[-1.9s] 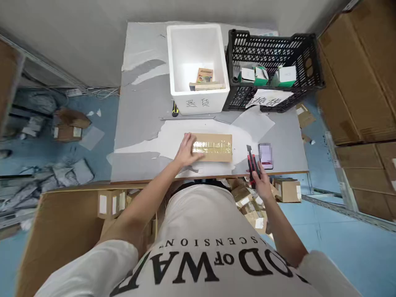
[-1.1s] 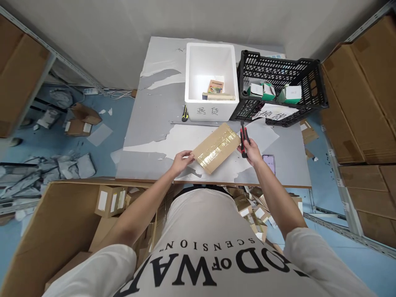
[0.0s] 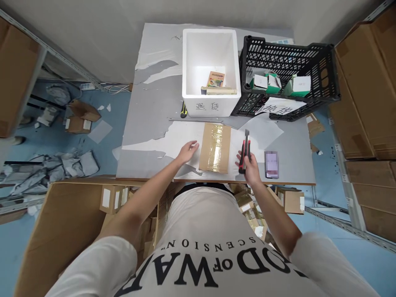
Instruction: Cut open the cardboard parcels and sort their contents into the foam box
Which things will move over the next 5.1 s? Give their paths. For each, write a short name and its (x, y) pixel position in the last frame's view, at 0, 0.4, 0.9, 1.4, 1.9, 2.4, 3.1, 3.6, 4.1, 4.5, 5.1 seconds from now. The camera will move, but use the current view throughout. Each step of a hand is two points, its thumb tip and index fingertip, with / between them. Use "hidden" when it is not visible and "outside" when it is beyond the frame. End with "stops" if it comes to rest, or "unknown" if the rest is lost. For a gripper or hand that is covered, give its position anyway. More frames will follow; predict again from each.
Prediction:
red and black utility knife: (244, 153) (239, 173) (246, 164) (237, 141) (256, 156) (254, 163) (249, 158) (247, 164) (255, 175) (248, 162) (242, 162)
left hand: (200, 146)/(198, 143) (208, 128)/(209, 123) (197, 129)/(196, 128) unknown
right hand: (245, 155)/(244, 152) (237, 175)/(235, 173) (246, 159)/(245, 159) (238, 132)/(237, 131) (251, 154)/(249, 151) (248, 165)/(250, 156) (250, 166)/(249, 157) (252, 173)/(249, 163) (256, 180)/(256, 170) (245, 167)/(248, 159) (246, 159)/(253, 150)

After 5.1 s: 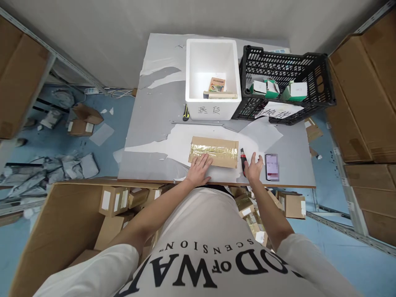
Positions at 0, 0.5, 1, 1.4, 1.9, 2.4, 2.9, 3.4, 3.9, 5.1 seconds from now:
taped cardboard parcel: (213, 153) (213, 151) (214, 151) (214, 148) (215, 148) (214, 148) (214, 149) (216, 148) (216, 143) (216, 150)
left hand: (210, 178)/(212, 159) (211, 180)/(212, 160) (212, 182)/(212, 160) (209, 178)/(212, 160) (194, 166)/(197, 141) (193, 165)/(198, 142) (194, 166)/(198, 143) (196, 166)/(198, 142) (197, 162)/(197, 140) (208, 159)/(209, 160)
right hand: (247, 161)/(254, 152) (217, 151)/(215, 141) (221, 133)/(223, 133) (225, 131)/(223, 124) (216, 164)/(218, 155) (217, 165)/(218, 160) (212, 165)/(216, 157) (190, 155)/(194, 152) (192, 156)/(192, 156) (216, 160)/(217, 155)

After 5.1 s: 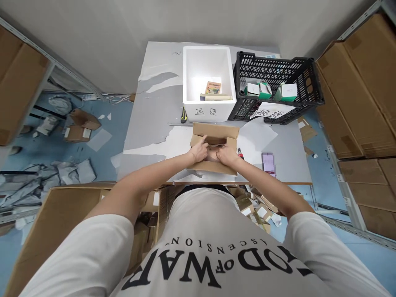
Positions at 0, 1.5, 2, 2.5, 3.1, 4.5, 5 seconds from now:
taped cardboard parcel: (214, 149) (215, 146) (209, 144) (203, 158) (193, 150) stops
orange packet with landscape picture: hidden (208, 152) (209, 154) (217, 142) (201, 157) (217, 150) (207, 161)
translucent white wrapping sheet: (212, 154) (204, 151) (207, 150) (217, 130) (211, 143) (164, 158) (156, 160)
left hand: (206, 159)/(207, 160) (206, 164)/(193, 141) (206, 163)/(194, 141) (206, 160)/(192, 140) (193, 152)/(198, 150) (166, 156)/(154, 152) (195, 160)/(199, 162)
right hand: (214, 159)/(215, 154) (217, 160)/(210, 146) (216, 157)/(214, 153) (216, 140)/(218, 136) (237, 148)/(247, 140) (224, 162)/(226, 156) (223, 155)/(220, 156)

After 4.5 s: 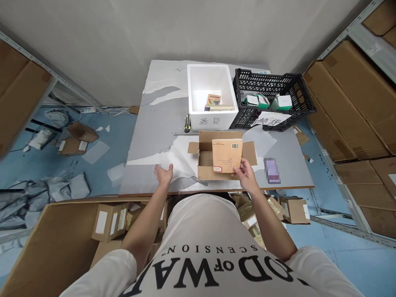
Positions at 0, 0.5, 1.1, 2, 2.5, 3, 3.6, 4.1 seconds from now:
orange packet with landscape picture: (226, 156) (220, 166) (217, 163) (221, 169) (219, 156) (220, 160) (221, 158) (216, 157)
left hand: (173, 164)/(161, 161) (209, 166)/(212, 168) (208, 176)/(208, 173) (211, 180)/(213, 178) (205, 169)/(209, 168) (209, 171)/(208, 174) (209, 173)/(207, 166) (215, 174)/(218, 179)
right hand: (234, 167)/(235, 161) (233, 160)/(231, 161) (233, 152)/(231, 150) (229, 156)/(225, 148) (230, 146)/(228, 146) (226, 145)/(228, 143) (231, 144)/(227, 144) (222, 139)/(218, 141)

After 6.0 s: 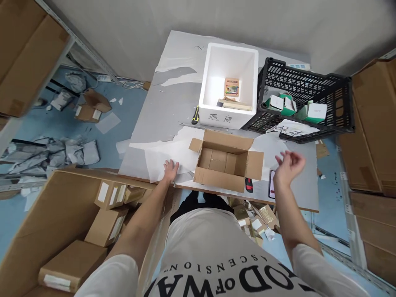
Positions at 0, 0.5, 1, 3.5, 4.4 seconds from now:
taped cardboard parcel: (223, 162) (223, 162) (223, 151) (212, 161) (210, 161)
red and black utility knife: (249, 184) (249, 184) (249, 184) (235, 153) (217, 158)
translucent white wrapping sheet: (168, 161) (181, 157) (196, 163) hidden hidden
left hand: (178, 162)/(171, 160) (195, 169)/(195, 164) (197, 174)/(196, 161) (198, 162)/(189, 155) (198, 162)/(189, 156)
right hand: (283, 153)/(288, 151) (231, 177)/(231, 178) unknown

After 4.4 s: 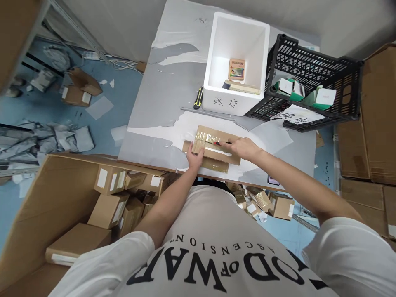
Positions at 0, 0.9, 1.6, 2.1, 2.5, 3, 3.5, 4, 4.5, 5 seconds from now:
taped cardboard parcel: (214, 148) (218, 149) (217, 150) (326, 269) (271, 241) hidden hidden hidden hidden hidden
red and black utility knife: (224, 144) (264, 158) (254, 162) (254, 162) (254, 162) (254, 162) (254, 162) hidden hidden hidden
right hand: (235, 147)/(220, 144) (261, 169)/(263, 158) (229, 173)/(234, 160) outside unknown

